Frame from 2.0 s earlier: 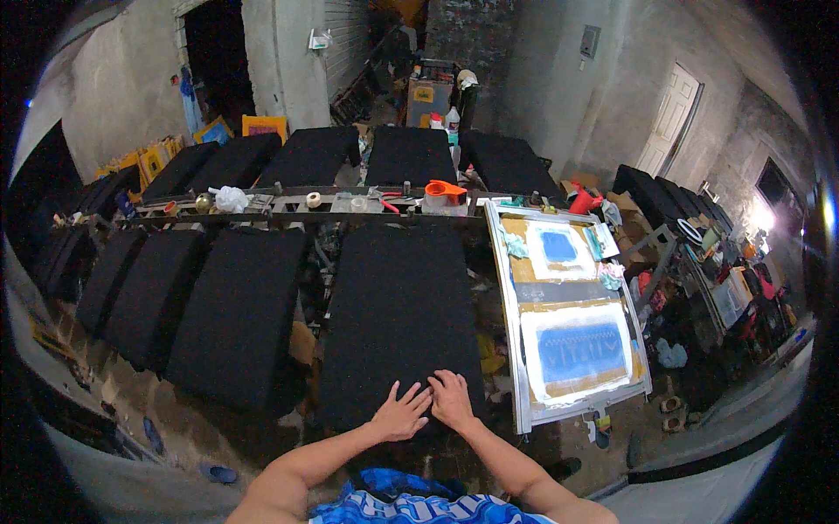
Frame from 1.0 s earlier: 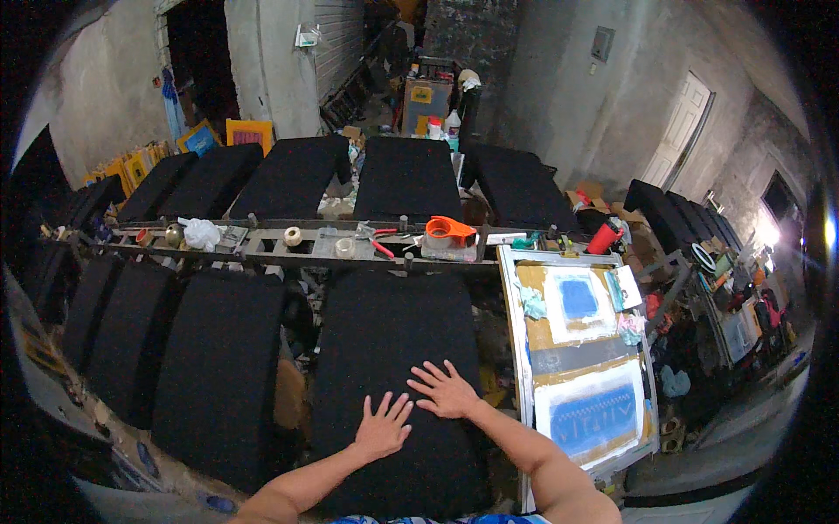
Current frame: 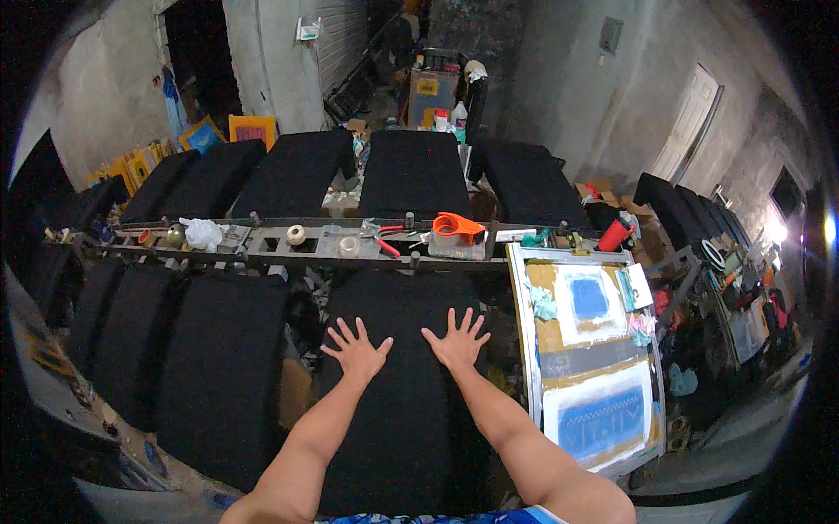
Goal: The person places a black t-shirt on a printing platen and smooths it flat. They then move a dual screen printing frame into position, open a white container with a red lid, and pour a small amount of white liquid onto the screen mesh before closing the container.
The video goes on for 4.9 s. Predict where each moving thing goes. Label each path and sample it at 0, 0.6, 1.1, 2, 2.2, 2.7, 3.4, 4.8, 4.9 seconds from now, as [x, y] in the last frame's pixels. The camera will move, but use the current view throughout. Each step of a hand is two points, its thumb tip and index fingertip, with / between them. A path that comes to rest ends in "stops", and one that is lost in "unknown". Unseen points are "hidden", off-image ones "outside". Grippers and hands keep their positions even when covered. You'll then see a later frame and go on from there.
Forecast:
black t-shirt: [404, 383] [404, 405] [406, 416] [407, 417] [406, 406] [406, 387] [402, 383] [407, 418] [407, 419]
left hand: [389, 341]/[355, 320] [367, 433]/[334, 412] [362, 484]/[337, 464] [412, 486]/[397, 462] [413, 470]/[400, 444] [409, 361]/[406, 340] [368, 317]/[345, 300] [462, 509]/[471, 490] [439, 504]/[441, 486]

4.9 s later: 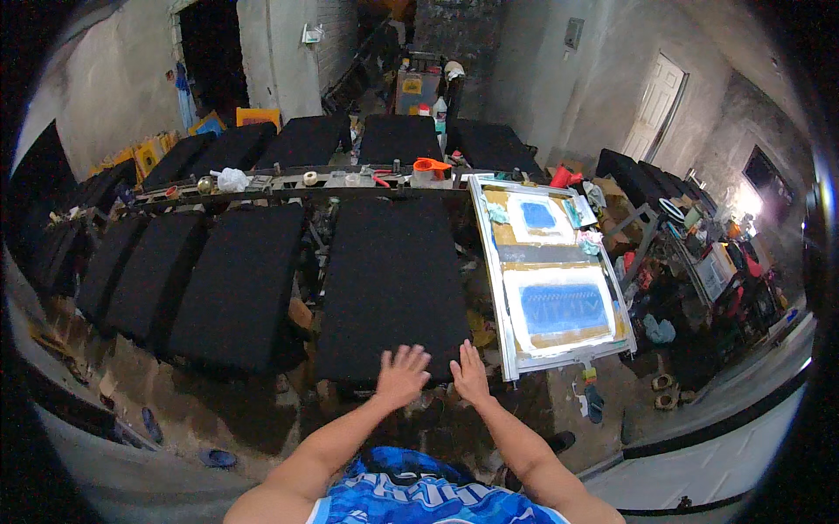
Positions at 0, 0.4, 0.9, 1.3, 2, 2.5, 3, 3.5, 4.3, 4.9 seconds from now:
black t-shirt: [393, 286] [397, 287] [397, 292] [393, 293] [393, 295] [393, 296] [398, 297] [399, 288] [391, 266] [387, 251]
left hand: [424, 377]/[425, 355] [314, 370]/[315, 378] [366, 394]/[368, 389] [364, 404]/[366, 402] [315, 369]/[294, 357] [318, 374]/[297, 361] [317, 383]/[295, 362] [335, 360]/[318, 344] [359, 291]/[344, 272] [422, 232]/[417, 217]
right hand: [455, 364]/[465, 347] [456, 389]/[463, 383] [427, 388]/[429, 388] [428, 392]/[431, 390] [482, 366]/[488, 354] [477, 370]/[491, 354] [474, 378]/[494, 359] [468, 384]/[485, 367] [442, 347]/[449, 331] [433, 345]/[438, 331]

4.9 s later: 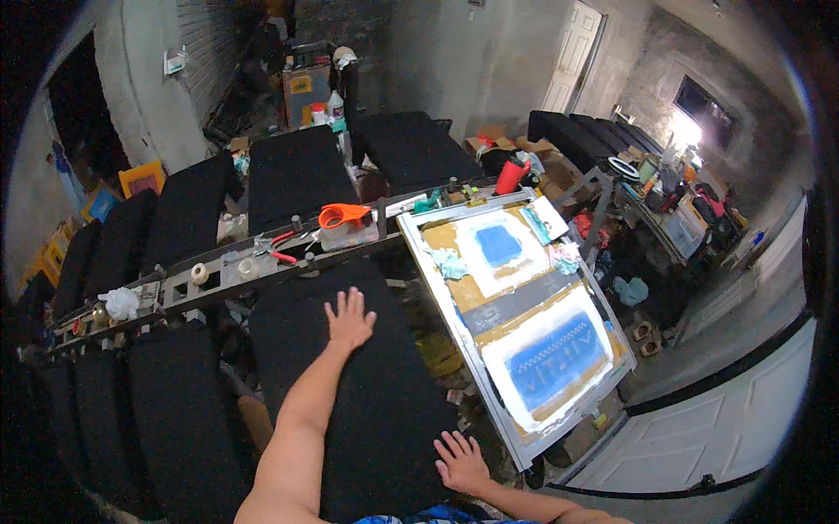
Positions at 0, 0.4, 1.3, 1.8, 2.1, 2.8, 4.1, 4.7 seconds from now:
black t-shirt: [343, 386] [349, 386] [370, 411] stops
small yellow-green cap: [600, 421] [600, 421] [586, 412] [586, 422] [590, 426] [598, 410] hidden hidden
left hand: [371, 316]/[357, 295] [439, 383]/[437, 360] [456, 413]/[443, 401] [479, 422]/[465, 432] [474, 418]/[460, 426] [475, 421]/[462, 428] [473, 430]/[456, 422] [448, 376]/[453, 385]
right hand: [438, 463]/[436, 443] [433, 460]/[433, 440] [575, 415]/[587, 402] [575, 426]/[585, 413] [581, 426]/[588, 417] [588, 416]/[595, 403] [603, 321]/[604, 311] [586, 308]/[588, 301]

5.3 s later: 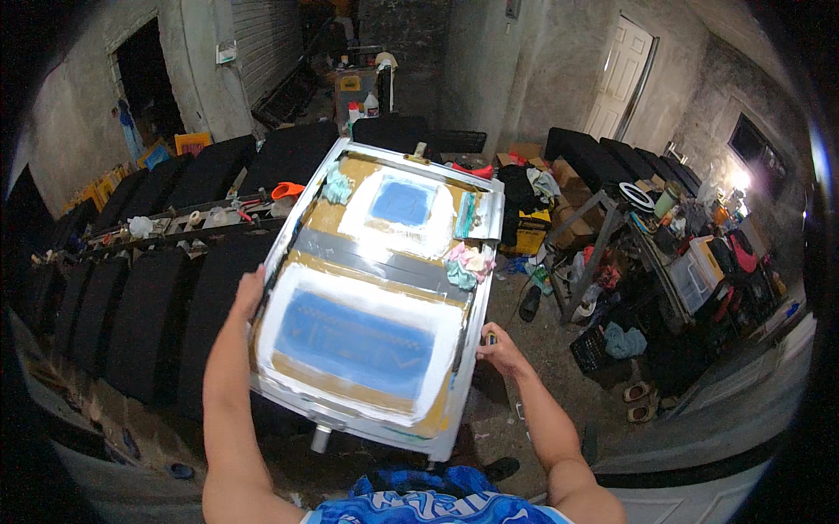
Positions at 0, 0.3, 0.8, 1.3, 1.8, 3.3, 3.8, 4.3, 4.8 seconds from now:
dual screen printing frame: [378, 279] [378, 279] [404, 333] [422, 357] [421, 349] [425, 308] [413, 285] [410, 277] [408, 319]
small yellow-green cap: [490, 339] [479, 362] [510, 431] hidden hidden hidden hidden hidden hidden
left hand: [263, 266]/[263, 284] [261, 230]/[255, 248] [306, 258]/[295, 276] [344, 264]/[334, 272] [351, 271]/[338, 279] [321, 397]/[317, 375] [341, 372]/[348, 357] [317, 337]/[319, 321] [310, 349]/[315, 336]
right hand: [477, 346]/[486, 335] [463, 370]/[474, 356] [505, 445]/[499, 432] [442, 237]/[434, 224] [444, 245]/[450, 240] [516, 233]/[525, 243] [529, 247]/[539, 255] [529, 275]/[527, 277] [516, 350]/[518, 343]

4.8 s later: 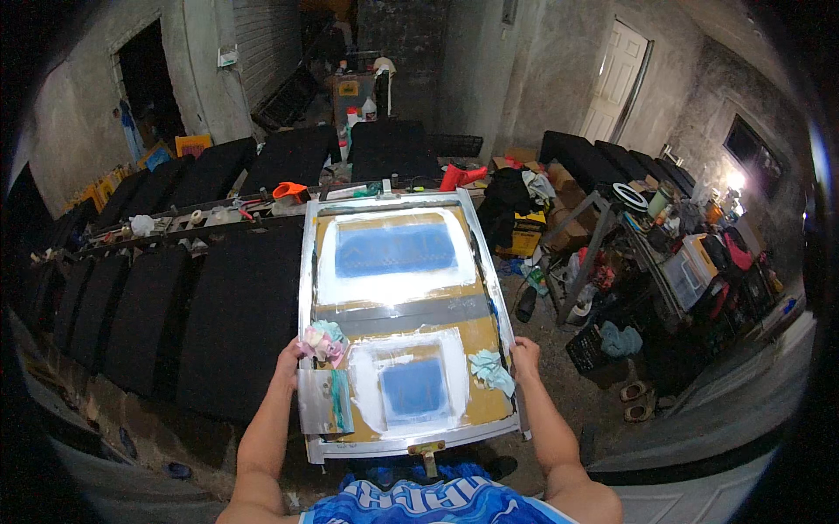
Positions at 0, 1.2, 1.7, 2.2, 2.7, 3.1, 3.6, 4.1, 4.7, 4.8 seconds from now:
dual screen printing frame: [404, 313] [410, 297] stops
small yellow-green cap: hidden hidden [464, 450] [441, 449] [433, 451] [430, 443] [433, 446] stops
metal squeegee with teal blade: [324, 401] [324, 401] [324, 401] [324, 401] [324, 401] [324, 401] [324, 401] [332, 379] [379, 361] [390, 367]
left hand: [309, 344]/[313, 331] [309, 322]/[315, 315] [381, 393]/[386, 382] [414, 436]/[426, 427] [413, 430]/[417, 420] [411, 432]/[417, 422] [394, 408]/[397, 396] [323, 371]/[304, 360] [383, 364]/[352, 343] [396, 369]/[375, 354]
right hand: [510, 345]/[513, 338] [521, 325]/[520, 324] [461, 463]/[449, 457] [438, 453]/[431, 448] [427, 454]/[424, 452] [424, 443]/[420, 441] [439, 450]/[454, 454] [381, 418]/[385, 421] [386, 396]/[394, 374] [409, 394]/[412, 378]

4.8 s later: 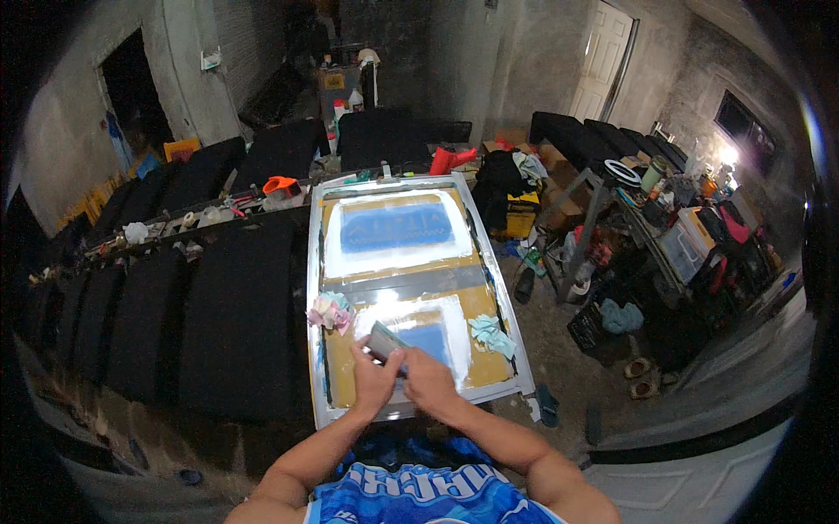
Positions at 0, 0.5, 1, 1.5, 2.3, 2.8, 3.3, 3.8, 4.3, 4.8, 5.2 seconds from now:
metal squeegee with teal blade: [384, 345] [421, 391] [419, 398] [419, 398] [427, 398] stops
crumpled pink and white rag: [330, 313] [332, 309] [327, 307] [329, 276] stops
crumpled light teal rag: [492, 337] [492, 337] [492, 337] [492, 337] [485, 310] [470, 253] [467, 260] stops
left hand: [394, 351]/[373, 337] [344, 338]/[339, 327] [349, 320]/[345, 304] [336, 281]/[335, 272] [321, 292]/[314, 271] [319, 313]/[313, 295] [314, 359]/[311, 361] [316, 359]/[320, 371] stops
right hand: [408, 376]/[411, 360] [446, 396]/[436, 385] [440, 412]/[429, 396] [452, 401]/[441, 382] [489, 314]/[479, 300] [475, 271]/[464, 254] [510, 332]/[516, 318] [512, 338]/[524, 326] [519, 334]/[519, 327] stops

